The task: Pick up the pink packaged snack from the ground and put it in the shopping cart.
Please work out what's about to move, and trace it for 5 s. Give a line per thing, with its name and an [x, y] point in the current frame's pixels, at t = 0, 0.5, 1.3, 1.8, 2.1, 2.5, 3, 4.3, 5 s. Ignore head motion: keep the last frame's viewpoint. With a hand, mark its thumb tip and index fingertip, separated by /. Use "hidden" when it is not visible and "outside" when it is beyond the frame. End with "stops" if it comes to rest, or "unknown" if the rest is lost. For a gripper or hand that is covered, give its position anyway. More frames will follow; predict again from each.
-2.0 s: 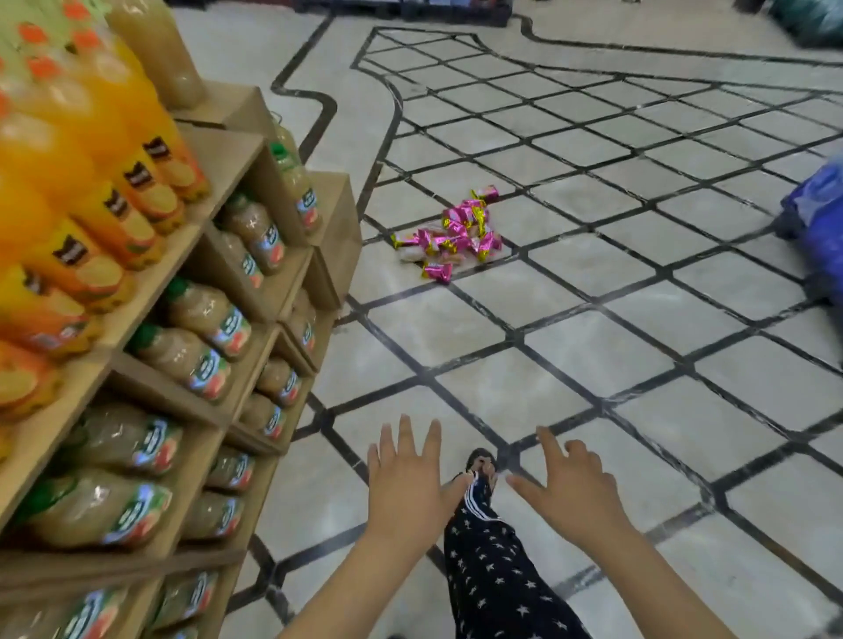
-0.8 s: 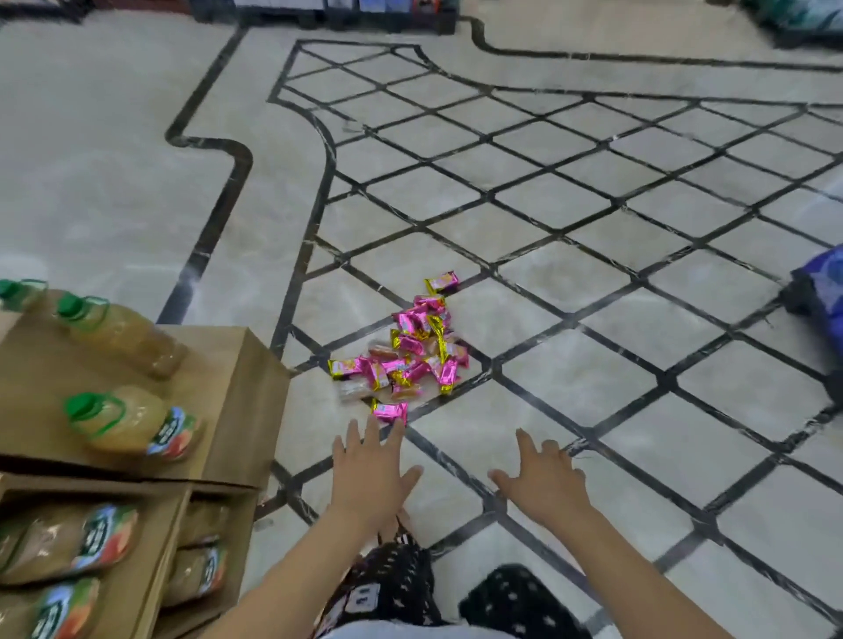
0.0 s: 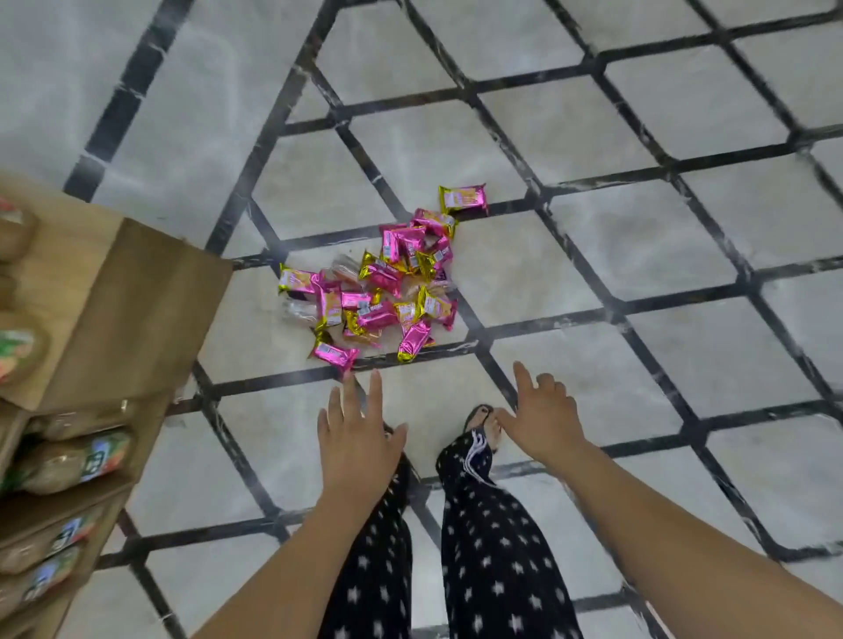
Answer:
pink snack packet with red edge: [414, 341] [414, 341] [399, 332] [335, 296] [236, 373] [169, 630] outside outside outside
pink and gold snack packet: [437, 307] [437, 307] [441, 311] [407, 290] [354, 336] [334, 483] outside outside outside
left hand: [406, 423]/[373, 374] [433, 358]/[420, 322] [414, 347]/[384, 313] [361, 310]/[317, 267] [314, 395]/[224, 328] [267, 600]/[109, 607] outside outside outside
right hand: [496, 403]/[520, 357] [443, 334]/[449, 301] [438, 326]/[440, 295] [403, 308]/[409, 257] [357, 362]/[356, 287] [347, 495]/[315, 419] outside outside outside

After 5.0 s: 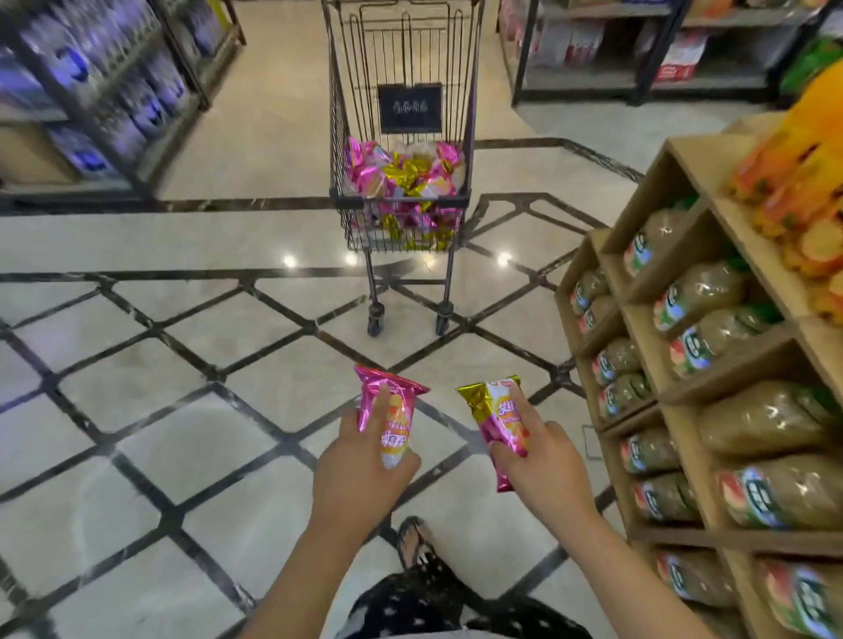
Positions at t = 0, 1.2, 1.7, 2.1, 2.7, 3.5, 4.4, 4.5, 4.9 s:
pink snack packet with red edge: [389, 415] [379, 139] [373, 92] [383, 82] [403, 98] hidden hidden hidden hidden
pink and gold snack packet: [499, 420] [429, 117] [419, 93] [433, 92] [437, 99] hidden hidden hidden hidden
left hand: [409, 446]/[383, 381] [391, 148]/[369, 121] [383, 103]/[370, 74] [391, 91]/[381, 63] [424, 119]/[427, 107] [500, 382]/[550, 380] outside outside outside
right hand: [493, 432]/[516, 378] [427, 139]/[437, 114] [417, 114]/[438, 99] [428, 109]/[459, 104] [456, 153]/[489, 152] [484, 459]/[511, 523] outside outside outside

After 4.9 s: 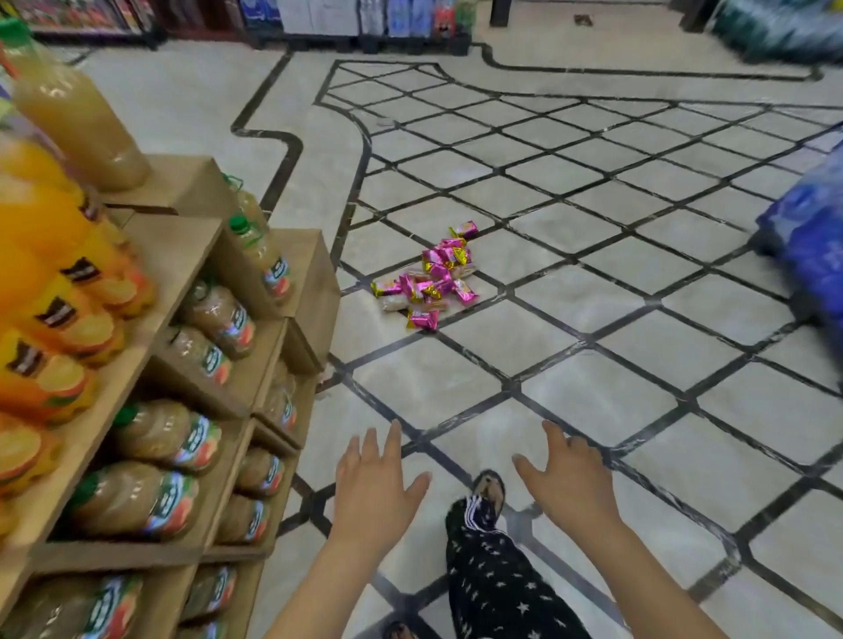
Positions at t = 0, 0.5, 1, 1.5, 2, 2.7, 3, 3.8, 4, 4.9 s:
pink and gold snack packet with barcode: [421, 320] [421, 320] [421, 320] [421, 320] [421, 320] [421, 320] [421, 322] [403, 248] [396, 218] [469, 207]
pink and gold snack packet: [464, 292] [464, 292] [464, 292] [464, 292] [464, 292] [464, 292] [463, 292] [437, 218] [426, 185] [445, 172]
left hand: [427, 461]/[391, 411] [466, 257]/[429, 234] [443, 208]/[413, 198] [447, 194]/[417, 199] [458, 250]/[432, 261] [422, 310]/[402, 317] [421, 318]/[401, 318] [407, 247]/[385, 234] [402, 218]/[375, 198] [464, 206]/[437, 204]
right hand: [517, 448]/[546, 417] [535, 251]/[555, 234] [502, 208]/[517, 199] [510, 192]/[519, 188] [507, 230]/[506, 222] [458, 302]/[462, 285] [464, 302]/[463, 284] [441, 228]/[436, 208] [433, 195]/[424, 174] [463, 182]/[427, 160]

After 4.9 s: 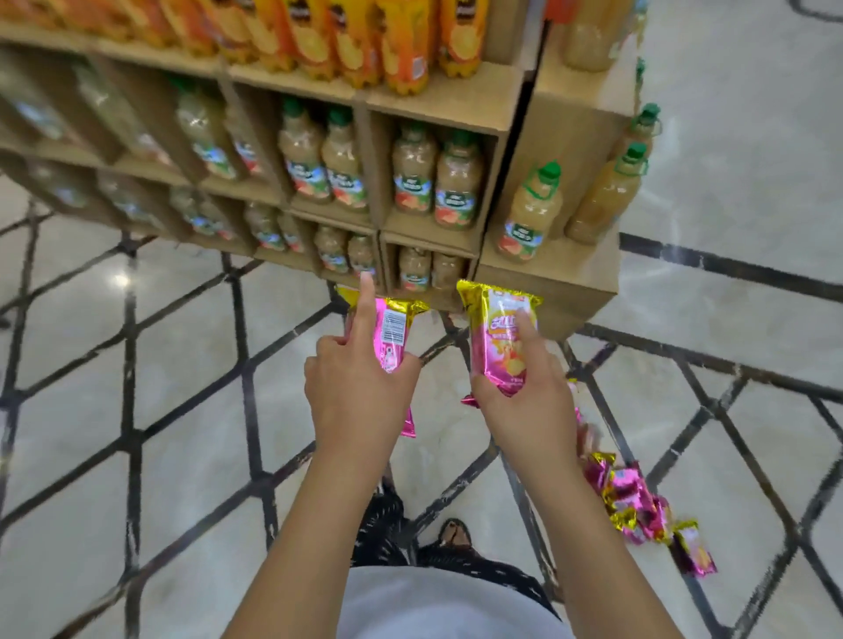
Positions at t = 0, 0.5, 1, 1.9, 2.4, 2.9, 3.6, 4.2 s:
pink and gold snack packet with barcode: [387, 345] [95, 375] outside outside outside outside outside outside
pink and gold snack packet: [501, 339] [215, 300] outside outside outside outside outside outside
left hand: [402, 346]/[355, 269] [128, 348]/[26, 314] outside outside outside outside outside outside
right hand: [481, 369]/[522, 308] [205, 332]/[225, 262] outside outside outside outside outside outside

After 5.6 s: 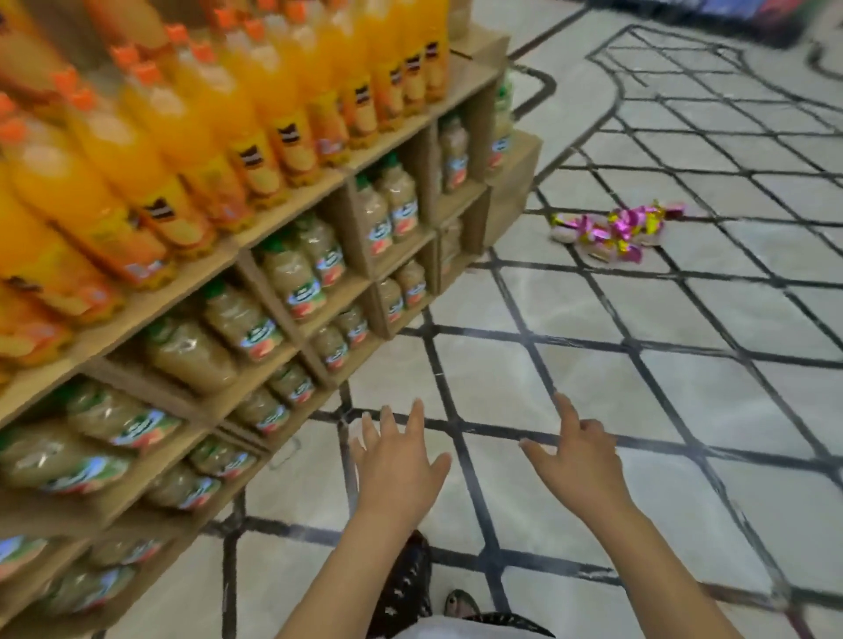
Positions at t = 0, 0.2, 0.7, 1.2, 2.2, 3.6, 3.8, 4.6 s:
clear-wrapped cake with white print: [564, 235] [564, 235] [564, 235] [564, 235] [564, 235] [564, 235] [558, 236] [636, 115]
clear-wrapped cake with pink label: [602, 253] [602, 253] [602, 253] [602, 253] [602, 253] [602, 253] [594, 256] [691, 147]
left hand: [448, 444]/[415, 393] [463, 380]/[440, 333] [489, 246]/[481, 211] [567, 186]/[558, 159] [595, 127]/[590, 113] [558, 247]/[564, 236] [557, 244]/[564, 227] [634, 126]/[644, 105]
right hand: [522, 432]/[566, 389] [536, 384]/[582, 358] [546, 278]/[593, 268] [627, 215]/[667, 214] [632, 153]/[652, 161] [584, 259]/[594, 239] [588, 260]/[596, 239] [679, 141]/[703, 122]

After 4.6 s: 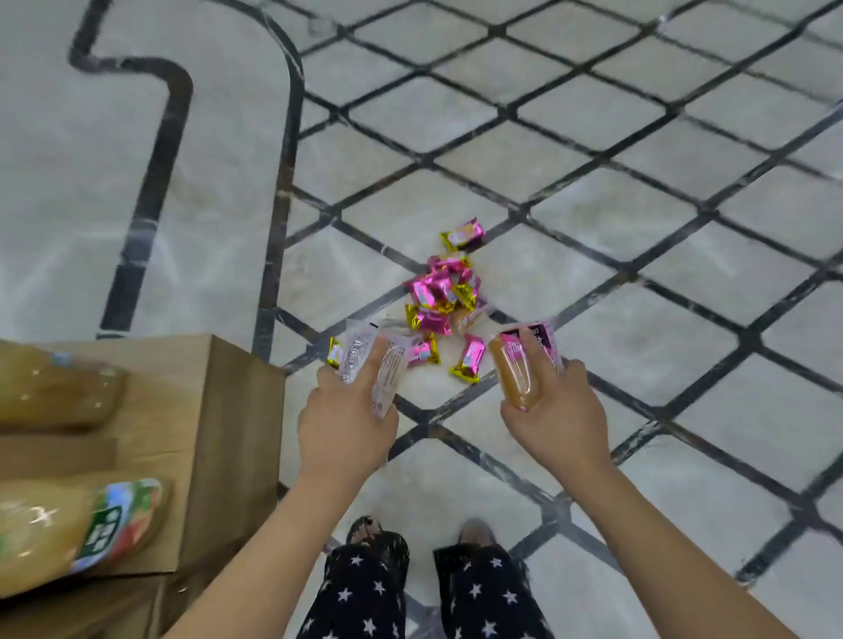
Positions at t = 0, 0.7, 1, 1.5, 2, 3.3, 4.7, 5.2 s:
clear-wrapped cake with white print: [374, 365] [584, 394] [726, 536] outside hidden hidden hidden hidden
clear-wrapped cake with pink label: [524, 365] outside outside hidden hidden hidden hidden hidden
left hand: [389, 398]/[375, 331] [637, 501]/[610, 223] outside outside unknown
right hand: [507, 397]/[525, 326] outside outside unknown

